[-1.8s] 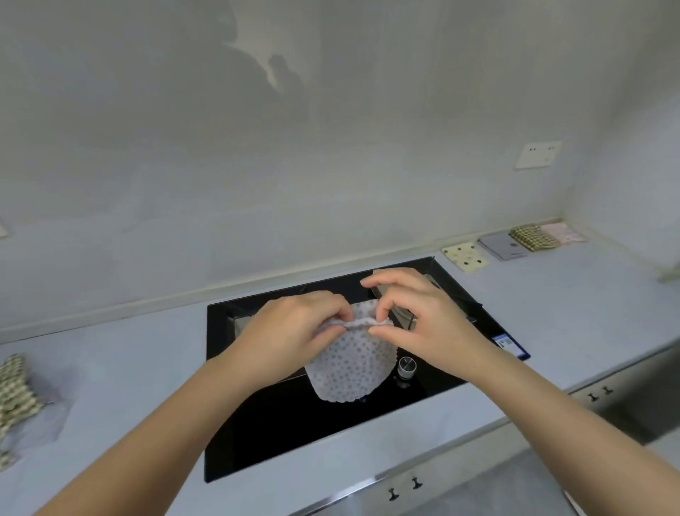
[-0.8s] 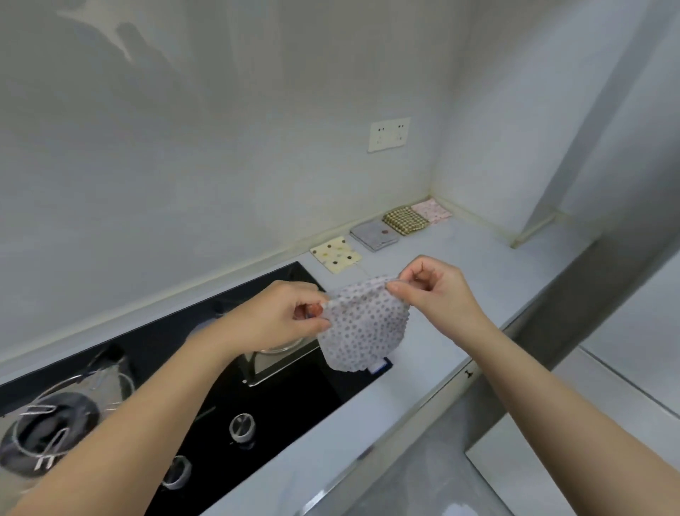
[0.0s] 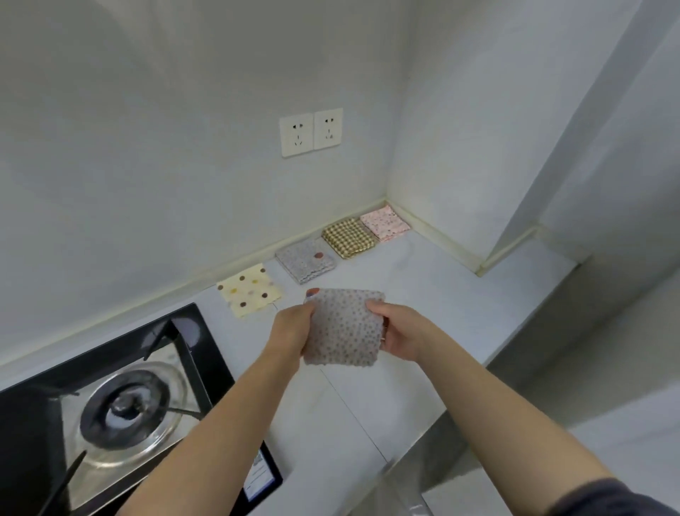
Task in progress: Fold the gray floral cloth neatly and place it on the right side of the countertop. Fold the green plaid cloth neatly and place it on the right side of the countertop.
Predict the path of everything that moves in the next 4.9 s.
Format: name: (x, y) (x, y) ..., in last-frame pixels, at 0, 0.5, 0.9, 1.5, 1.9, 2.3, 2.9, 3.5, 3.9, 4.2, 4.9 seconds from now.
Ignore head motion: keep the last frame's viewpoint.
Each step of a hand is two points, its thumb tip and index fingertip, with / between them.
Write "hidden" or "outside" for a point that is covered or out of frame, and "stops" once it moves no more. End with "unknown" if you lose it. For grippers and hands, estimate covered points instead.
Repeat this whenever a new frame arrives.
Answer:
gray floral cloth: (343, 327) (334, 278) (306, 254) (303, 256) (306, 255) (306, 255) (306, 255) hidden hidden hidden hidden
left hand: (312, 303)/(319, 312) (305, 269)/(311, 283) (283, 247)/(283, 260) (305, 260)/(292, 253) (300, 289)/(294, 277) (237, 406)/(232, 387) outside unknown
right hand: (363, 304)/(356, 310) (347, 254)/(351, 265) (311, 231)/(316, 236) (306, 256)/(304, 252) (315, 270)/(310, 251) (271, 372)/(254, 354) outside outside outside unknown

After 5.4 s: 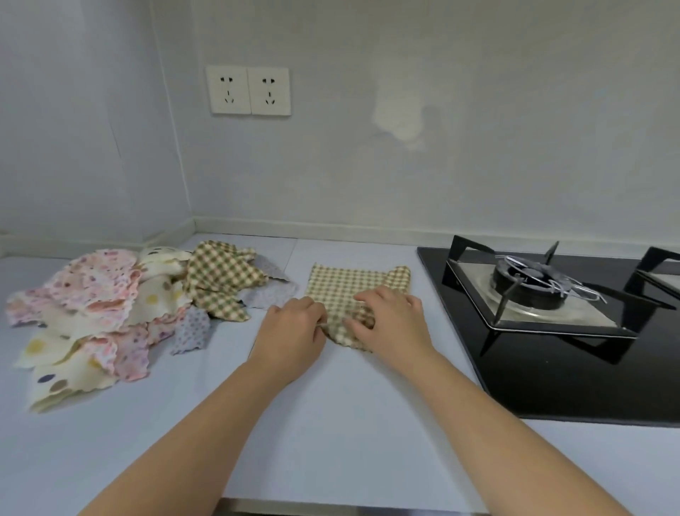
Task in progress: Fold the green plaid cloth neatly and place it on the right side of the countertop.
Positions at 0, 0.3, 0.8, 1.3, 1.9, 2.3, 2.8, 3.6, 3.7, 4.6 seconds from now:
green plaid cloth: (353, 298) (356, 307) (347, 307) (335, 276) (344, 252) (347, 358) (340, 345) (334, 340) (330, 340) (356, 347)
left hand: (311, 326)/(319, 324) (304, 325)/(310, 327) (284, 306)/(290, 304) (265, 257)/(272, 259) (254, 178)/(261, 187) (262, 360)/(268, 363) (253, 311)/(255, 336) (263, 300)/(253, 292) (276, 295)/(266, 281) (341, 360)/(331, 348)
right hand: (350, 312)/(355, 298) (406, 301)/(399, 290) (411, 317)/(383, 315) (407, 268)/(409, 266) (433, 204)/(421, 199) (450, 375)/(438, 374) (413, 304)/(421, 324) (411, 312)/(409, 297) (388, 304)/(391, 281) (387, 319)/(366, 315)

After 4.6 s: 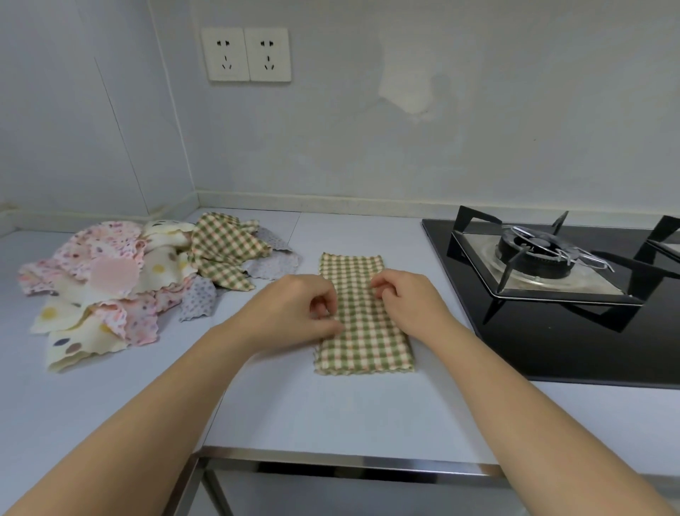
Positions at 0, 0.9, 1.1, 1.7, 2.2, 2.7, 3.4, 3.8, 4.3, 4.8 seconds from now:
green plaid cloth: (359, 314) (354, 285) (358, 285) (348, 292) (359, 294) (365, 295) (346, 271) (345, 265) (364, 279) (340, 289)
left hand: (344, 326)/(334, 315) (322, 302)/(320, 302) (328, 281)/(307, 296) (318, 277)/(314, 284) (346, 292)/(346, 274) (372, 320)/(349, 275) (331, 253)/(329, 256) (319, 253)/(321, 214) (340, 281)/(337, 270) (306, 261)/(320, 254)
right hand: (390, 287)/(369, 284) (364, 286)/(376, 303) (371, 274)/(379, 295) (371, 275)/(379, 285) (369, 276)/(381, 290) (388, 266)/(401, 288) (361, 253)/(363, 254) (372, 251)/(368, 236) (369, 242)/(372, 236) (359, 263)/(360, 253)

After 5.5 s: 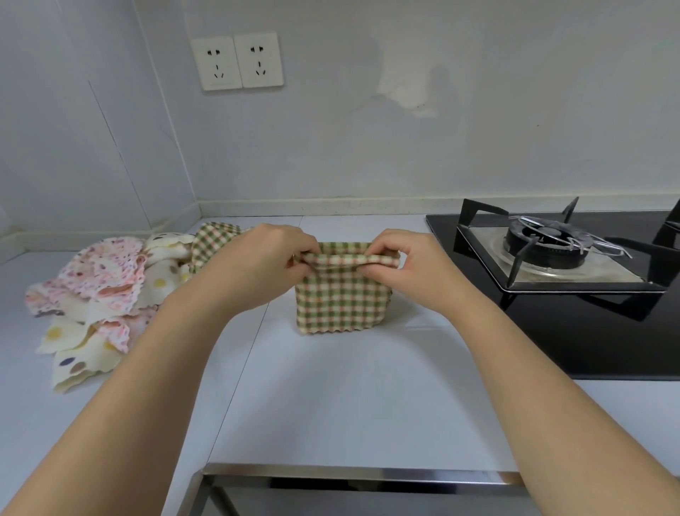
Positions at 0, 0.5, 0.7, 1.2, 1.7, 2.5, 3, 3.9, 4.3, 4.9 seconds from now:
green plaid cloth: (342, 288) (358, 302) (355, 308) (348, 305) (343, 296) (342, 296) (349, 299) (356, 304) (350, 306) (344, 312)
left hand: (310, 262)/(317, 261) (336, 320)/(303, 316) (336, 342)/(320, 340) (328, 310)/(300, 322) (312, 302)/(291, 312) (331, 319)/(309, 312) (319, 321)/(301, 326) (343, 306)/(325, 277) (335, 318)/(327, 280) (327, 329)/(314, 328)
right hand: (357, 271)/(365, 268) (354, 259)/(360, 249) (354, 264)/(356, 254) (354, 265)/(356, 257) (359, 258)/(363, 253) (382, 313)/(359, 307) (379, 333)/(371, 330) (373, 332)/(360, 302) (365, 333)/(357, 295) (363, 341)/(350, 317)

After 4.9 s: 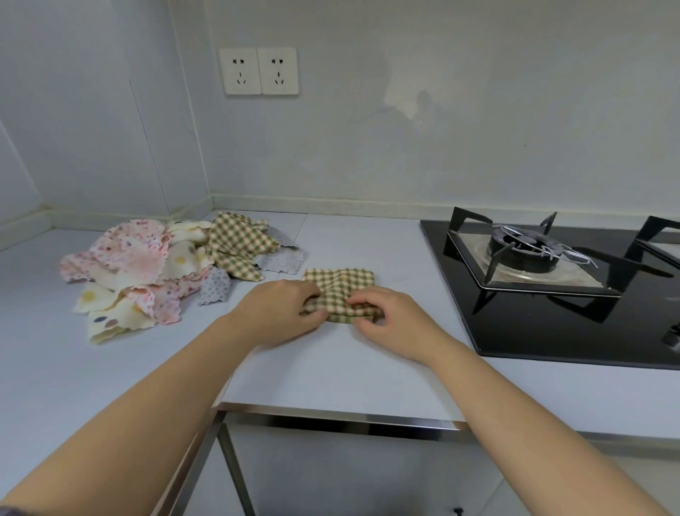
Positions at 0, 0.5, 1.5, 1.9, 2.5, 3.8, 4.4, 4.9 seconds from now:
green plaid cloth: (340, 294) (349, 299) (353, 300) (359, 311) (365, 315) (356, 277) (358, 277) (367, 274)
left hand: (324, 307)/(313, 306) (322, 289)/(333, 288) (353, 319)/(366, 291) (340, 343)/(338, 325) (309, 318)/(332, 307) (323, 276)/(321, 281) (351, 298)/(349, 281) (358, 274)/(354, 265)
right hand: (355, 319)/(345, 299) (375, 306)/(361, 268) (356, 237)/(356, 244) (395, 294)/(370, 286) (391, 331)/(364, 312) (386, 272)/(383, 276) (370, 292)/(361, 272) (381, 270)/(377, 272)

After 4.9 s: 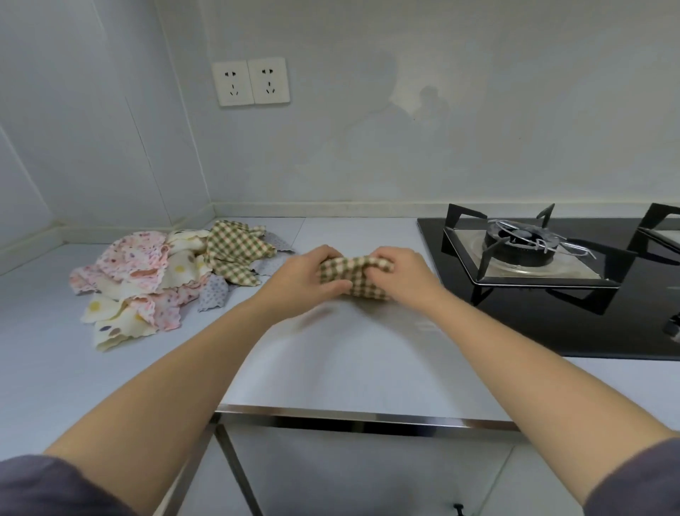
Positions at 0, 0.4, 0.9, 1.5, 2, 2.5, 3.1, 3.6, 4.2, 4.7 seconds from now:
green plaid cloth: (356, 276) (361, 216) (389, 54) (631, 48) outside outside outside outside outside outside
left hand: (347, 276)/(343, 267) (338, 177)/(335, 197) (349, 65)/(362, 87) (577, 77)/(574, 96) outside outside outside outside outside outside
right hand: (370, 271)/(366, 272) (383, 191)/(378, 203) (405, 77)/(396, 87) (638, 86)/(623, 103) outside outside outside outside outside outside

